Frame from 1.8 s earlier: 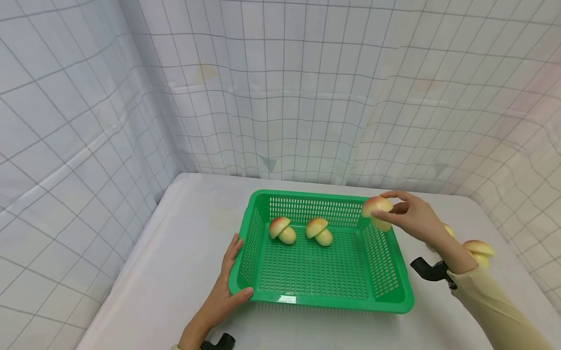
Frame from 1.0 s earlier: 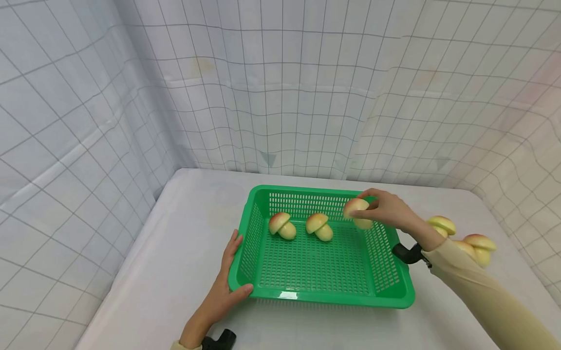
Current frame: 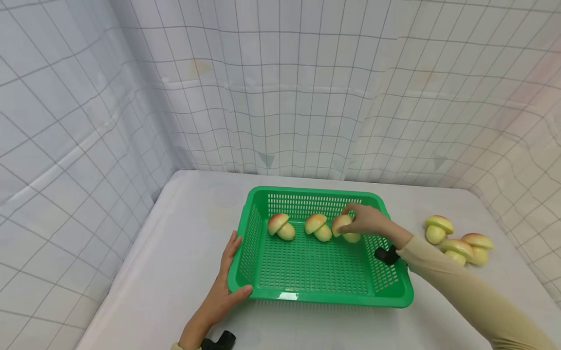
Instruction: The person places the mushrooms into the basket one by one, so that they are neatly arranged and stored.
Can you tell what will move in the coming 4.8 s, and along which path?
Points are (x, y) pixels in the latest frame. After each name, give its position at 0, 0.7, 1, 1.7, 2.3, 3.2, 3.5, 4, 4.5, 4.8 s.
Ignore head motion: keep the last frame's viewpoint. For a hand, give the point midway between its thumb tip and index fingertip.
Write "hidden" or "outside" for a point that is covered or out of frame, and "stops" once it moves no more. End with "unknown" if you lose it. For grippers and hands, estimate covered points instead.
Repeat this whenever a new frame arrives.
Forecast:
right hand: (331, 222) (331, 225) (332, 224) (345, 205) (451, 223) (447, 245) (447, 247) (446, 247) (445, 247) (448, 240)

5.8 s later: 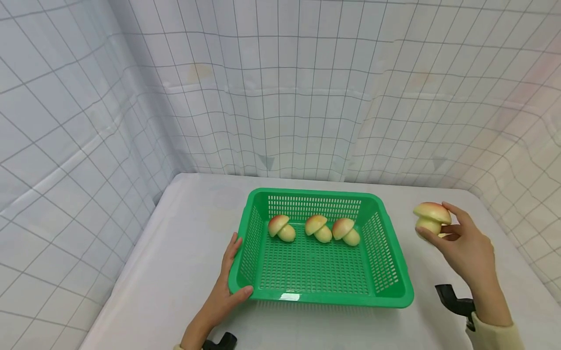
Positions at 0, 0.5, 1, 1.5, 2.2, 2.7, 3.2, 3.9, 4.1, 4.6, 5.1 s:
yellow toy mushroom with red-tinged cap: (431, 218) (392, 209) (358, 213) (328, 219) (298, 236) (288, 254) (284, 261) stops
right hand: (423, 216) (382, 209) (346, 213) (317, 219) (288, 238) (278, 256) (274, 262) (271, 265) (271, 266) (273, 265) (279, 260)

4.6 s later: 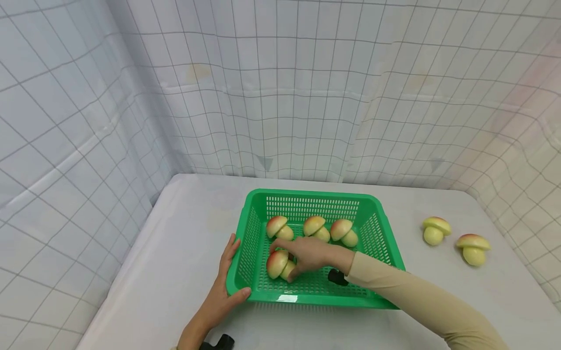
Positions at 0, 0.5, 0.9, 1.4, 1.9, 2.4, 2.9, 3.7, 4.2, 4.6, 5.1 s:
yellow toy mushroom with red-tinged cap: (436, 230) (436, 230) (436, 230) (436, 230) (436, 230) (433, 229) (431, 229) (421, 223) (417, 207) (400, 205) (370, 208)
right hand: (271, 267) (277, 262) (324, 224) (410, 206) (424, 224) (422, 228) (420, 230) (408, 223) (404, 210) (388, 208) (358, 211)

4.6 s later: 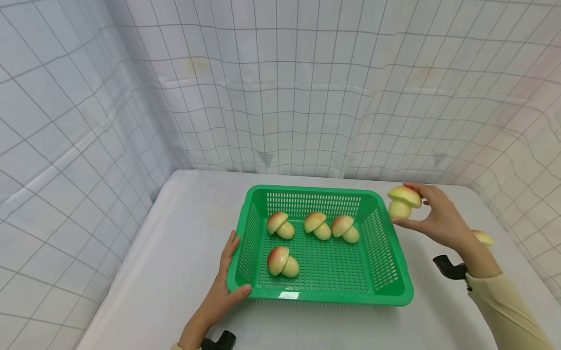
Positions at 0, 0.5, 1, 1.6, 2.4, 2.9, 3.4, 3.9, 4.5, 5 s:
yellow toy mushroom with red-tinged cap: (403, 202) (372, 205) (344, 218) (322, 250) (315, 257) stops
right hand: (390, 204) (360, 207) (331, 223) (312, 254) (306, 261) (307, 262) (306, 261) (305, 260) (338, 207) (462, 191)

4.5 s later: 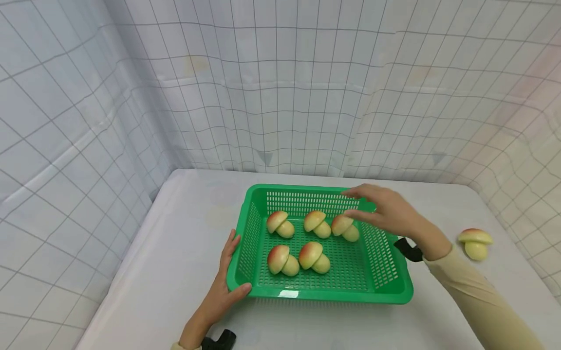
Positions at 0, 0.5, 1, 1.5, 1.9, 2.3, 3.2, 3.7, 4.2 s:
right hand: (337, 206) (461, 190) (482, 226) (476, 236) (474, 239) (472, 239) (469, 238) (468, 235) (468, 230)

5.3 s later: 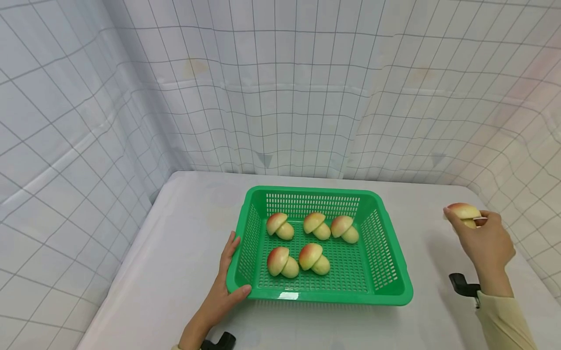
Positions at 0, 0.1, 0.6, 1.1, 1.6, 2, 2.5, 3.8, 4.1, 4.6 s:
yellow toy mushroom with red-tinged cap: (464, 215) (462, 214) (454, 210) (442, 208) (427, 211) (412, 215) (396, 219) (360, 237) (355, 241) (350, 250)
right hand: (456, 215) (454, 213) (446, 209) (433, 207) (417, 210) (401, 213) (384, 218) (345, 236) (340, 239) (335, 250)

